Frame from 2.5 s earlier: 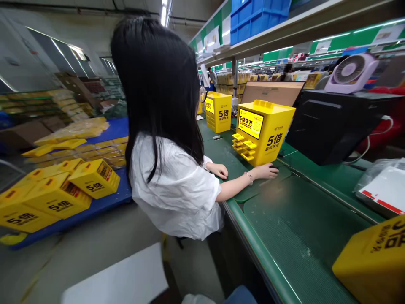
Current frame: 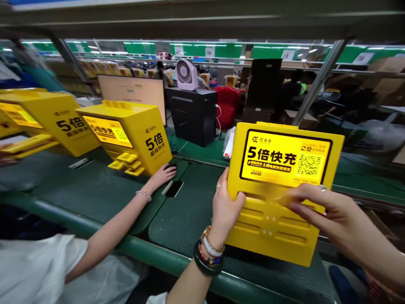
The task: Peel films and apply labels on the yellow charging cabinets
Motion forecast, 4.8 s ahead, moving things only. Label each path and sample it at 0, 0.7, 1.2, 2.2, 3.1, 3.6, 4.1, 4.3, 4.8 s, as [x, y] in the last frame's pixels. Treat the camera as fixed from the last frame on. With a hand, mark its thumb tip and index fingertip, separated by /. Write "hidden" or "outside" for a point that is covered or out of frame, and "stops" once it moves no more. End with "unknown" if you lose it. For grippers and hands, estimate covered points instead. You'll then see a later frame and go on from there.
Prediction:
yellow charging cabinet: [280, 193] [288, 186] stops
red label strip: [278, 200] [253, 182] [247, 178] stops
left hand: [238, 192]/[228, 168] [238, 187]/[228, 169] [238, 184]/[228, 168] [237, 184]/[228, 168] [237, 184]/[233, 173] [237, 185]/[234, 175] stops
right hand: [290, 205]/[282, 201] [258, 182]/[265, 188] [258, 178]/[260, 183] stops

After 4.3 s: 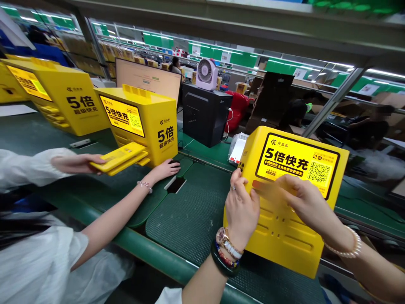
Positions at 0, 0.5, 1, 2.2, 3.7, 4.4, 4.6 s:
yellow charging cabinet: [292, 200] [292, 199] [292, 200] [293, 200] [288, 192] stops
red label strip: [260, 186] [260, 184] [260, 184] [262, 187] [289, 187] stops
left hand: [250, 191]/[249, 182] [250, 191]/[249, 183] [250, 191]/[249, 182] [250, 192]/[257, 183] [252, 183]/[256, 177] stops
right hand: [275, 187]/[275, 193] [275, 188]/[273, 193] [274, 188]/[273, 193] [273, 188]/[273, 193] [321, 198]/[323, 186] [320, 198]/[324, 186] [323, 199]/[327, 187]

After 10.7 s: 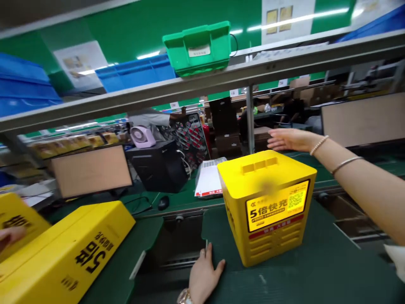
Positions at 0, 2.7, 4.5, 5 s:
yellow charging cabinet: [268, 208] [225, 226] hidden [219, 218]
small white label: hidden [260, 187] [245, 262] [244, 261]
left hand: [221, 260]/[210, 244] [192, 279]/[177, 241] unknown
right hand: [273, 130]/[269, 129] [256, 198]/[255, 189] [245, 265]/[248, 256] [244, 264]/[250, 265]

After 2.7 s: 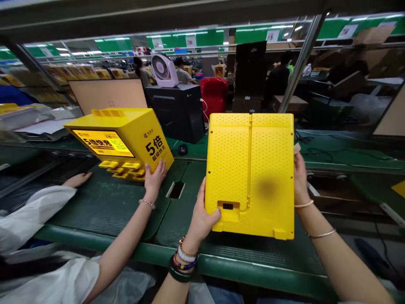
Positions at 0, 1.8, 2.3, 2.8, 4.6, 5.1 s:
yellow charging cabinet: [251, 175] hidden [248, 166] [249, 169] hidden [245, 171]
small white label: [297, 149] [266, 203] [265, 203] [267, 201] stops
black power cord: hidden hidden hidden [314, 150] [297, 141] [300, 158]
right hand: [291, 157]/[289, 150] [270, 204]/[271, 200] [269, 204]/[270, 206] [293, 202]/[296, 197] [322, 121]/[321, 123] unknown

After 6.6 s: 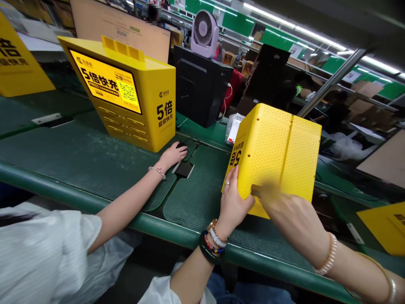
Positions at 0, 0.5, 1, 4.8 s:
yellow charging cabinet: [273, 160] [275, 159] [275, 157] [373, 180]
white backing sheet with red labels: [234, 130] [234, 130] [234, 130] [327, 166]
left hand: [249, 196]/[237, 167] [249, 196]/[236, 167] [249, 193]/[237, 165] [322, 216]/[319, 192]
right hand: [274, 202]/[266, 202] [278, 205]/[267, 203] [269, 196]/[261, 195] [351, 207]/[343, 195]

